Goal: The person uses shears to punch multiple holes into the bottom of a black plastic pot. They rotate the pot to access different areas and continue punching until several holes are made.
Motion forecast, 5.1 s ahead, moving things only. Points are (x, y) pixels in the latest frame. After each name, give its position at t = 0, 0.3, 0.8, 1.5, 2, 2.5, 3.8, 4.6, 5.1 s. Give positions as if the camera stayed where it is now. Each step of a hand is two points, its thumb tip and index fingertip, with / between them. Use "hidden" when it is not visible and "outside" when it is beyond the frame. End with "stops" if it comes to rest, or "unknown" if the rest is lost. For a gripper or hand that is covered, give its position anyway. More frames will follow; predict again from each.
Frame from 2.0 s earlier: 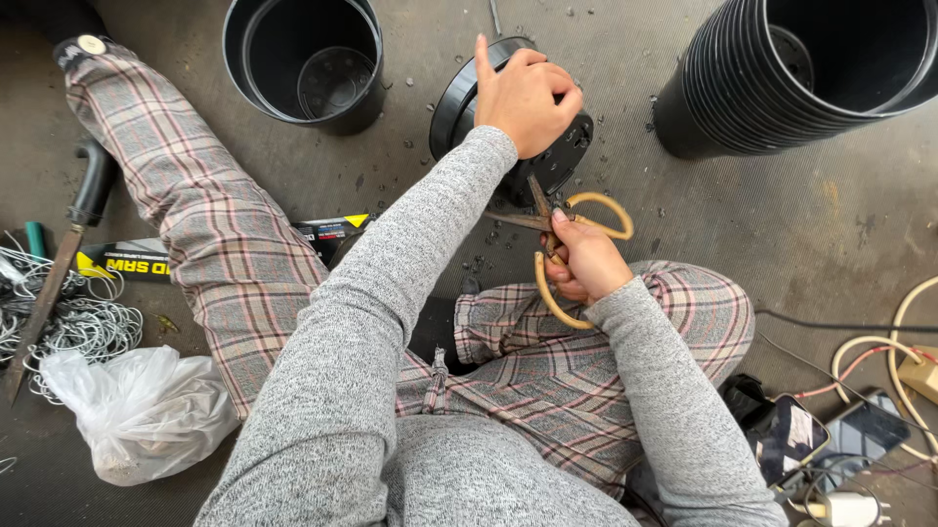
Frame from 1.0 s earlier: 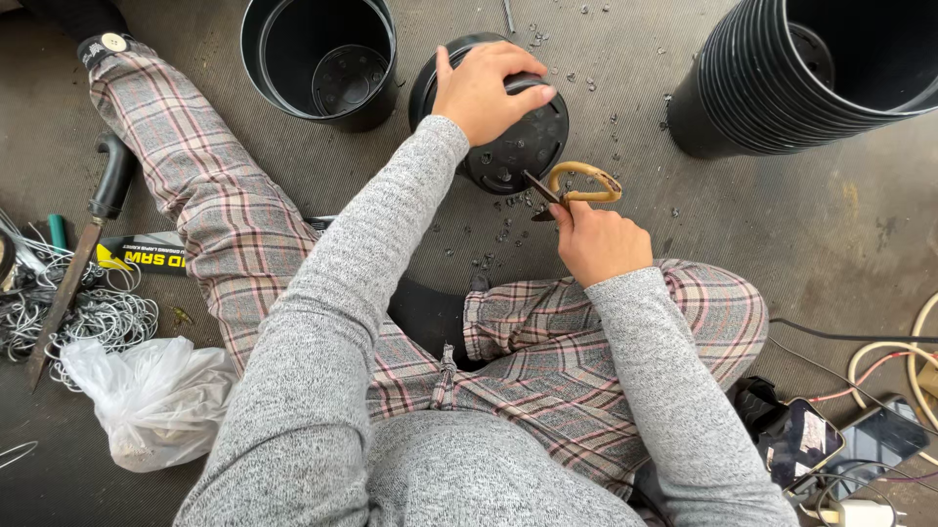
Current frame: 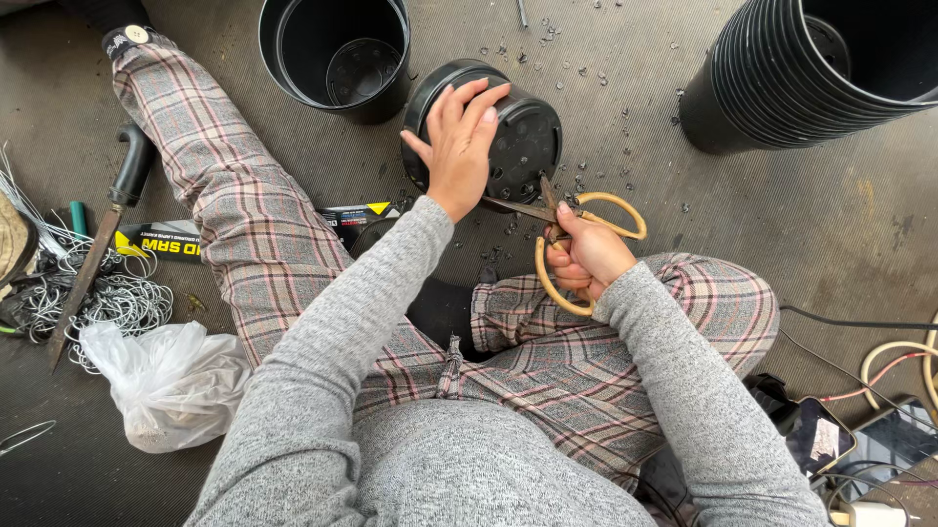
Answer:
black plastic pot: (491, 132) (496, 133) (471, 142) (490, 157) (497, 150) (499, 154) (508, 153) (517, 140) (516, 137)
metal shears with tan loop handles: (563, 221) (569, 188) (588, 206) (570, 214) (594, 211) (589, 217) (568, 190) (568, 199) (567, 218)
left hand: (490, 117)/(503, 96) (456, 134)/(453, 127) (488, 85)/(492, 89) (517, 106)/(517, 108) (515, 94)/(530, 107) (527, 107)/(541, 115) (510, 132)/(510, 124) (559, 111)/(547, 99) (541, 91)/(543, 92)
right hand: (562, 204)/(554, 236) (569, 170)/(562, 204) (585, 203)/(600, 227) (559, 213)/(578, 241) (589, 207)/(607, 240) (585, 210)/(605, 244) (560, 195)/(574, 208) (561, 204)/(586, 220) (556, 223)/(578, 237)

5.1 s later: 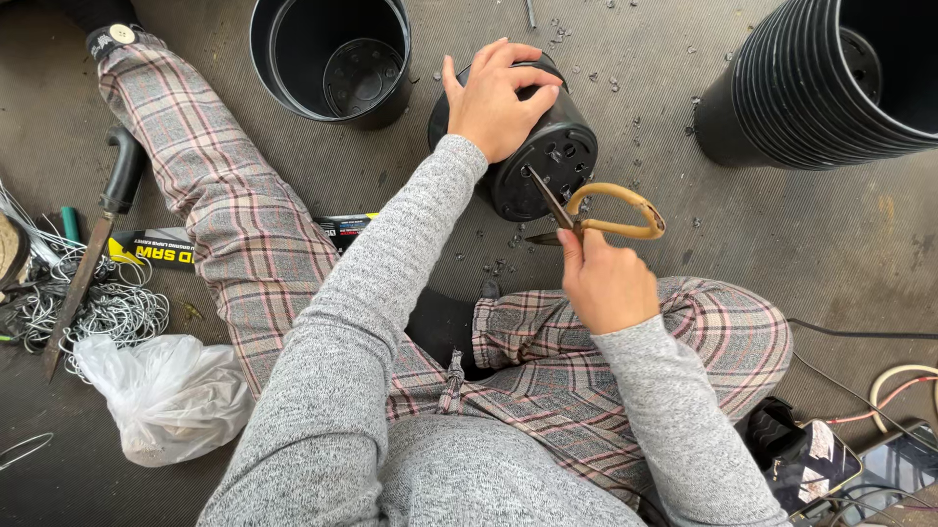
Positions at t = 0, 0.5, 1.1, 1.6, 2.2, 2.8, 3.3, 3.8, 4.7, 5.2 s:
black plastic pot: (522, 141) (526, 136) (551, 102) (476, 143) (491, 103) (510, 96) (511, 98) (499, 94) (515, 95) (507, 93)
metal shears with tan loop handles: (573, 228) (563, 231) (606, 188) (564, 214) (595, 204) (584, 218) (569, 225) (604, 197) (581, 187) (583, 179)
left hand: (549, 94)/(551, 94) (546, 74)/(557, 81) (527, 88)/(512, 38) (531, 55)/(509, 54) (532, 94)/(533, 49) (567, 83)/(567, 54) (568, 76)/(560, 50) (536, 53)/(532, 32) (567, 60)/(557, 38) (546, 32)/(536, 15)
right hand: (562, 234)/(584, 247) (561, 227)/(553, 254) (600, 173)/(591, 204) (560, 202)/(552, 238) (588, 196)/(601, 227) (577, 213)/(591, 238) (573, 213)/(558, 251) (615, 182)/(594, 215) (607, 216)/(619, 195) (582, 198)/(608, 179)

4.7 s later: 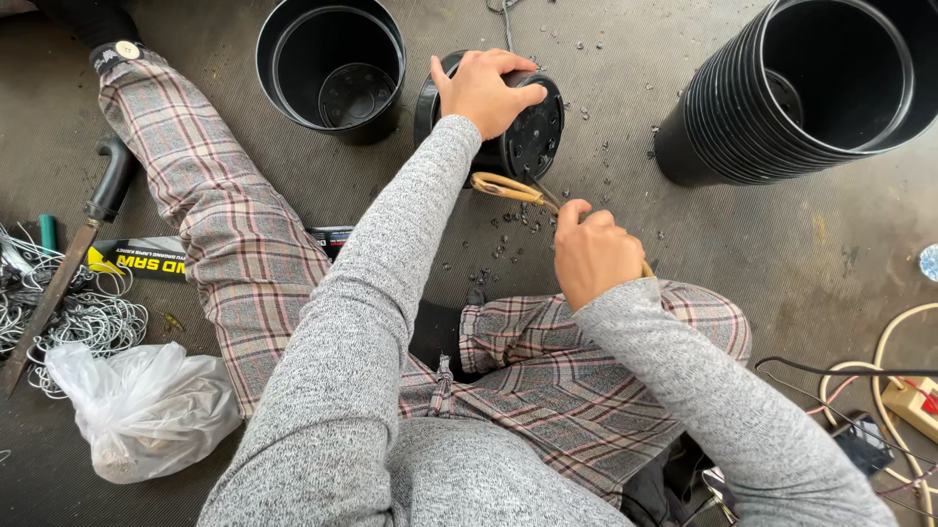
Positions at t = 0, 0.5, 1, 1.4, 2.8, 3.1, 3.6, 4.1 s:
black plastic pot: (495, 123) (488, 121) (488, 116) (490, 115) (503, 141) (512, 149) (518, 147) (519, 153)
metal shears with tan loop handles: (557, 205) (558, 198) (543, 198) (540, 197) (565, 212) (578, 193) (562, 183) (579, 190)
left hand: (542, 93)/(533, 75) (524, 68)/(513, 54) (502, 55)/(490, 45) (507, 54)/(494, 44) (545, 80)/(505, 58) (565, 85)/(525, 66) (556, 90)/(545, 63) (565, 93)/(564, 68)
right hand: (581, 232)/(591, 213) (558, 215)/(581, 198) (551, 209)/(564, 178) (541, 217)/(555, 192) (574, 233)/(580, 223) (598, 213)/(610, 206) (593, 201)/(603, 200) (602, 203)/(602, 193)

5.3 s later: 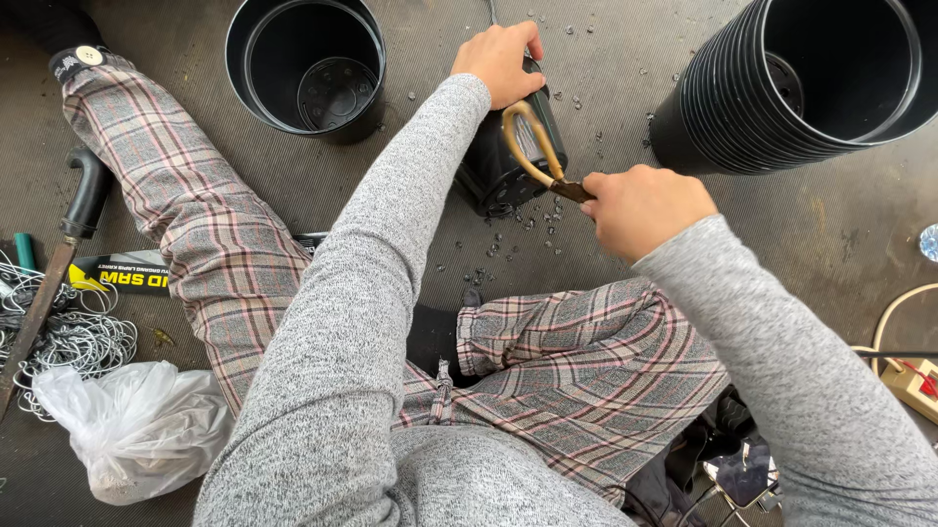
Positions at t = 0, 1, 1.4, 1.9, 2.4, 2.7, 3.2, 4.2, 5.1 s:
black plastic pot: (507, 143) (488, 117) (492, 125) (496, 128) (489, 125) (491, 128) (478, 126) (507, 135) (470, 113)
metal shears with tan loop handles: (569, 189) (562, 181) (557, 188) (535, 204) (533, 193) (523, 201) (541, 200) (572, 189) (532, 167)
left hand: (548, 74)/(539, 50) (527, 43)/(499, 27) (529, 43)/(506, 32) (530, 45)/(511, 29) (515, 44)/(497, 36) (520, 43)/(501, 33) (498, 43)/(481, 37) (540, 57)/(517, 42) (509, 34)/(495, 50)
right hand: (589, 206)/(599, 201) (566, 194)/(576, 183) (559, 200)/(579, 206) (532, 218)/(541, 225) (533, 208)/(547, 208) (519, 214)/(529, 214) (547, 216)/(560, 224) (577, 204)/(602, 216) (539, 179)/(543, 193)

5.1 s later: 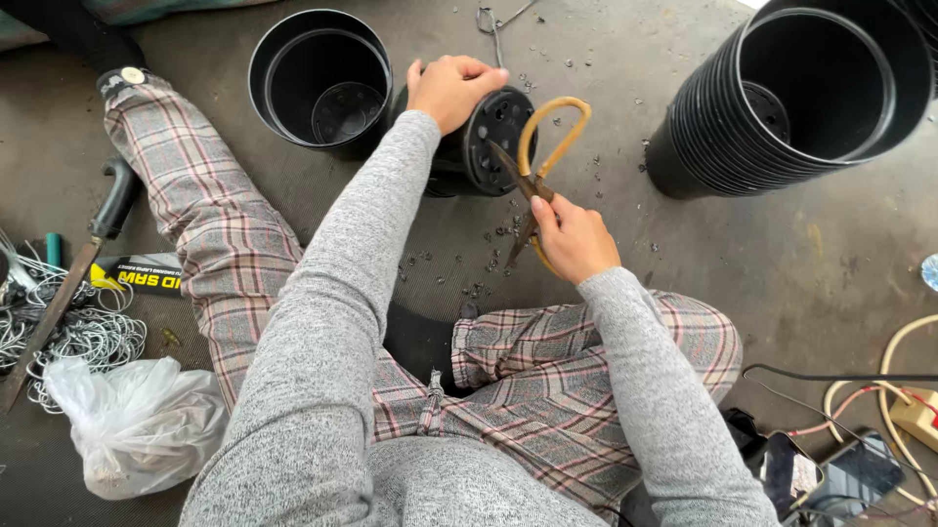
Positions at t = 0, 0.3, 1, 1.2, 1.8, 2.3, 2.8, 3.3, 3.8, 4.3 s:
black plastic pot: (475, 138) (477, 143) (477, 143) (478, 143) (475, 145) (469, 151) (443, 171) (468, 204) (457, 164) (459, 168)
metal shears with tan loop handles: (533, 189) (537, 215) (542, 207) (541, 216) (551, 205) (578, 191) (556, 221) (550, 194) (560, 184) (539, 205)
left hand: (513, 65)/(500, 81) (518, 76)/(507, 91) (518, 82)/(508, 96) (521, 84)/(510, 96) (518, 84)/(509, 97) (499, 92)/(497, 104) (440, 147)/(406, 110) (480, 185)/(443, 133) (400, 138)/(371, 105) (442, 125)/(444, 117)
right hand: (539, 200)/(544, 214) (546, 229)/(558, 244) (549, 220)/(566, 231) (545, 229)/(560, 239) (555, 213)/(563, 227) (581, 198)/(585, 213) (558, 226)/(566, 237) (553, 202)/(558, 217) (563, 190)/(567, 212) (543, 210)/(549, 228)

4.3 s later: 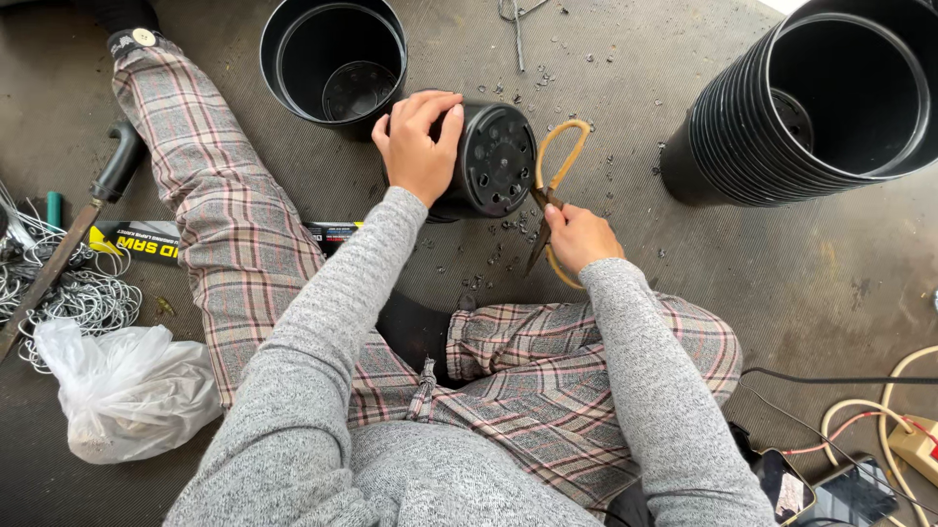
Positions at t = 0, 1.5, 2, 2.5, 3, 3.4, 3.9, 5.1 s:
black plastic pot: (469, 158) (481, 162) (480, 161) (479, 162) (480, 162) (482, 163) (492, 174) (494, 107)
metal shears with tan loop handles: (548, 202) (553, 224) (551, 224) (551, 224) (552, 224) (553, 227) (562, 221) (544, 195)
left hand: (456, 112)/(459, 104) (488, 121)/(503, 119) (487, 123)/(502, 121) (486, 123)/(501, 121) (489, 125)/(503, 121) (493, 127)/(505, 123) (540, 157)/(547, 150) (478, 120)/(479, 99)
right hand: (551, 207)/(556, 226) (560, 234)/(566, 253) (558, 234)/(562, 248) (559, 234)/(565, 253) (560, 234)/(564, 252) (558, 235)/(561, 246) (563, 232)/(584, 253) (546, 206)/(567, 209)

